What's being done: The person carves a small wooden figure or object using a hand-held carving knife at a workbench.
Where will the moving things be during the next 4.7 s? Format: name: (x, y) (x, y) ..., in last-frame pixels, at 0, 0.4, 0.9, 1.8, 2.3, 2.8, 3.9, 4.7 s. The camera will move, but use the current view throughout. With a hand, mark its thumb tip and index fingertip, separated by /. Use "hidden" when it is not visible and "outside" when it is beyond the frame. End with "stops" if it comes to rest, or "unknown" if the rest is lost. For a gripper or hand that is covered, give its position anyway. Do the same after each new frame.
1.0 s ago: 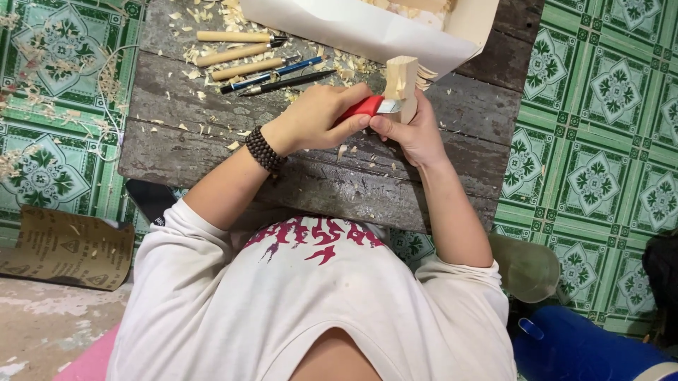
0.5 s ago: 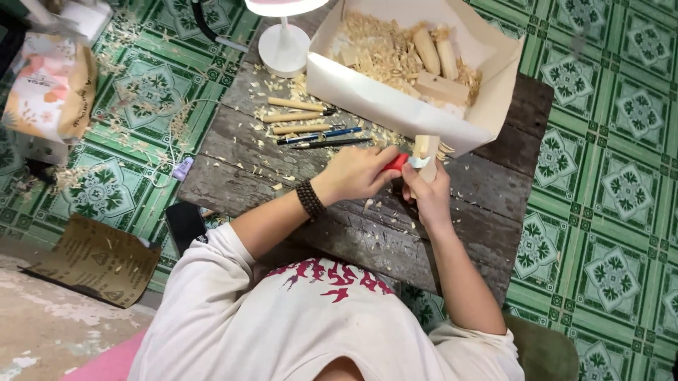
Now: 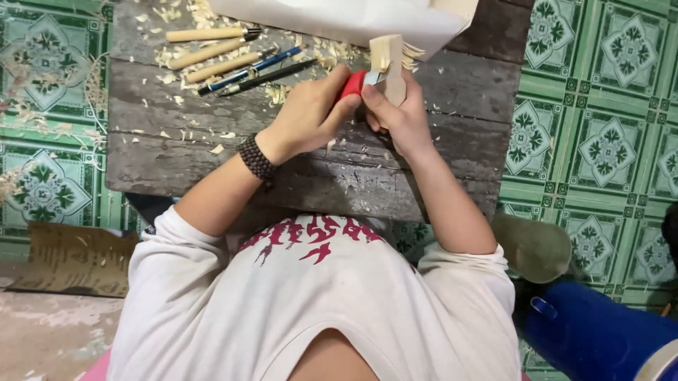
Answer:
red-handled carving knife: (355, 84) (354, 91) (321, 53) (330, 56) (344, 88) (355, 86) stops
left hand: (357, 98)/(350, 90) (352, 100)/(353, 102) (320, 66)/(324, 45) (331, 70)/(327, 44) (342, 99)/(342, 75) (354, 98)/(350, 70) (360, 92)/(357, 72) (353, 99)/(354, 69)
right hand: (368, 90)/(372, 76) (369, 96)/(371, 82) (357, 96)/(379, 61) (377, 86)/(378, 55) (359, 111)/(375, 78) (364, 92)/(379, 79) (369, 78)/(377, 84) (363, 83)/(377, 85)

